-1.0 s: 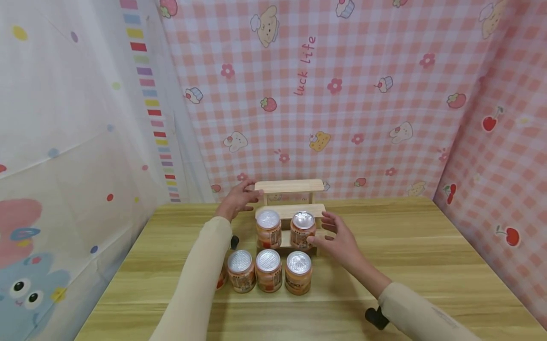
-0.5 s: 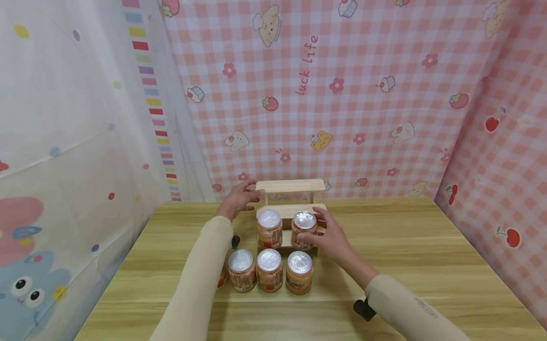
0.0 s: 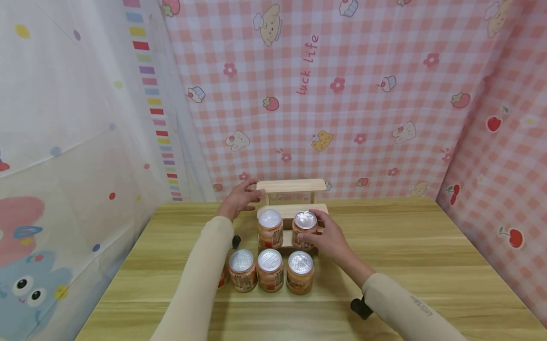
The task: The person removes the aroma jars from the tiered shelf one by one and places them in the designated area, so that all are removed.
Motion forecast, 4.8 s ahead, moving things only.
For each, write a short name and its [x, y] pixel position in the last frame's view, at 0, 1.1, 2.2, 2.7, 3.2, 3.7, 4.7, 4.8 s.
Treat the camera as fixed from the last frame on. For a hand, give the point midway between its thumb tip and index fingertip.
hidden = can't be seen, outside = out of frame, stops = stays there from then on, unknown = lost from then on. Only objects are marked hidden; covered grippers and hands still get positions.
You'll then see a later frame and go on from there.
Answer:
orange aroma jar with silver lid: [305, 230] [315, 232] [333, 249] [335, 261] [335, 269] stops
right hand: [302, 220] [311, 222] [328, 238] [330, 249] [330, 257] [329, 258] [319, 227] [315, 223]

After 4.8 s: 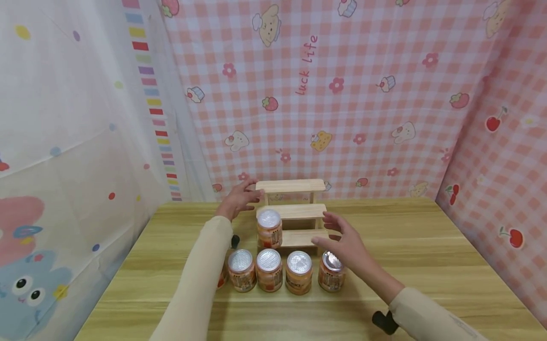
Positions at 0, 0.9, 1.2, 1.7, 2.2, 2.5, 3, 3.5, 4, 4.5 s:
orange aroma jar with silver lid: [269, 229] [269, 229] [269, 229] [269, 230] [270, 229] [271, 226] [289, 216] [326, 211] [352, 222] [368, 242]
right hand: [314, 223] [276, 215] [271, 215] [268, 218] [268, 219] [269, 217] [287, 208] [322, 203] [349, 212] [364, 231]

